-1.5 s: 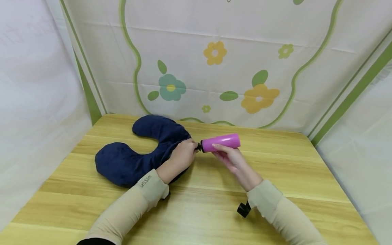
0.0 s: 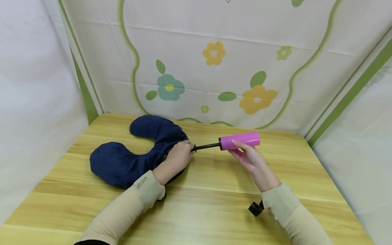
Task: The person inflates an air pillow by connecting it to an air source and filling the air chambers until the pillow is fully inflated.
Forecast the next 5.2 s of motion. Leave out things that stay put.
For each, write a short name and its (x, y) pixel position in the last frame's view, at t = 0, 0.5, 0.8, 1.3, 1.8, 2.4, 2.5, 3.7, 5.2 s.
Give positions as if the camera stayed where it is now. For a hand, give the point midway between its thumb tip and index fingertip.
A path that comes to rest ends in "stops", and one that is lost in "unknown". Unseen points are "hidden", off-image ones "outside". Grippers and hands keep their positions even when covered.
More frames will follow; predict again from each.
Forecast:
pink hand air pump: (236, 142) (215, 145) (227, 141) (220, 144) (223, 143) (231, 142) (223, 144) (226, 143) (227, 143)
right hand: (235, 141) (213, 144) (227, 140) (218, 144) (222, 142) (230, 141) (222, 144) (225, 143) (226, 144)

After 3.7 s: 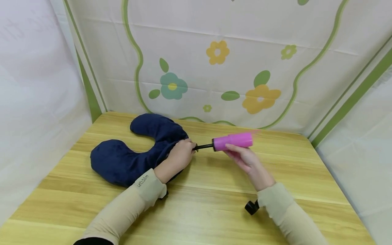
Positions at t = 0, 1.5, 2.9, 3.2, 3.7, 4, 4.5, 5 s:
pink hand air pump: (229, 142) (230, 143) (233, 141) (216, 144) (215, 143) (237, 139) (217, 147) (214, 145)
right hand: (228, 143) (228, 143) (230, 142) (212, 145) (211, 144) (235, 139) (216, 147) (222, 142)

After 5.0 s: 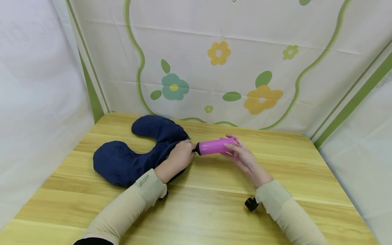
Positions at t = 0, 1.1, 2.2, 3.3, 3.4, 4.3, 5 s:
pink hand air pump: (216, 146) (228, 155) (217, 155) (227, 150) (232, 150) (227, 148) (224, 148)
right hand: (223, 142) (239, 160) (227, 161) (240, 152) (243, 153) (239, 151) (235, 152)

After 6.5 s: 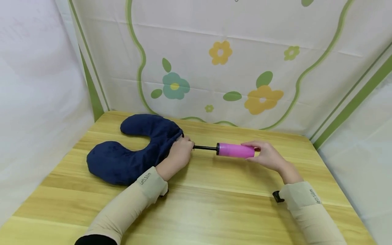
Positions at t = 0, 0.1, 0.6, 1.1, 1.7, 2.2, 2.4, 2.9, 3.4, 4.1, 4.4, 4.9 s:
pink hand air pump: (232, 150) (228, 152) (221, 149) (218, 147) (219, 146) (232, 145) (221, 147) (225, 145) (227, 145) (233, 145) (216, 148) (221, 146)
right hand: (243, 153) (238, 155) (231, 153) (228, 150) (230, 149) (243, 147) (232, 150) (238, 147) (238, 147) (244, 148) (227, 151) (234, 147)

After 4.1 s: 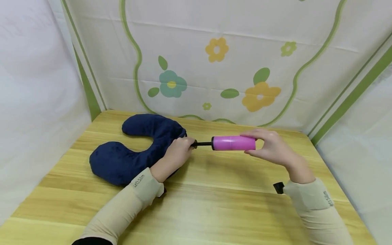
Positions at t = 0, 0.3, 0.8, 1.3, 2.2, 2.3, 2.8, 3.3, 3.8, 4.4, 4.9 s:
pink hand air pump: (230, 143) (214, 146) (218, 144) (226, 141) (217, 144) (214, 145) (229, 143) (214, 147) (213, 146) (220, 146) (225, 143)
right hand: (242, 146) (225, 149) (231, 145) (239, 142) (229, 146) (225, 147) (241, 145) (226, 149) (224, 147) (232, 148) (235, 145)

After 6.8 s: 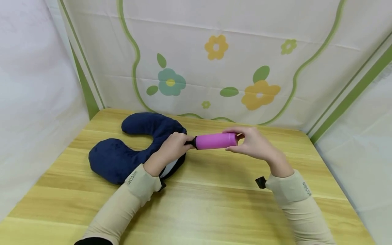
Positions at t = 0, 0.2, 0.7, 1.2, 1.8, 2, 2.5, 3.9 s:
pink hand air pump: (214, 142) (228, 139) (212, 145) (224, 142) (228, 139) (224, 143) (221, 140) (213, 143)
right hand: (226, 142) (241, 140) (224, 148) (237, 142) (241, 140) (237, 143) (234, 140) (224, 144)

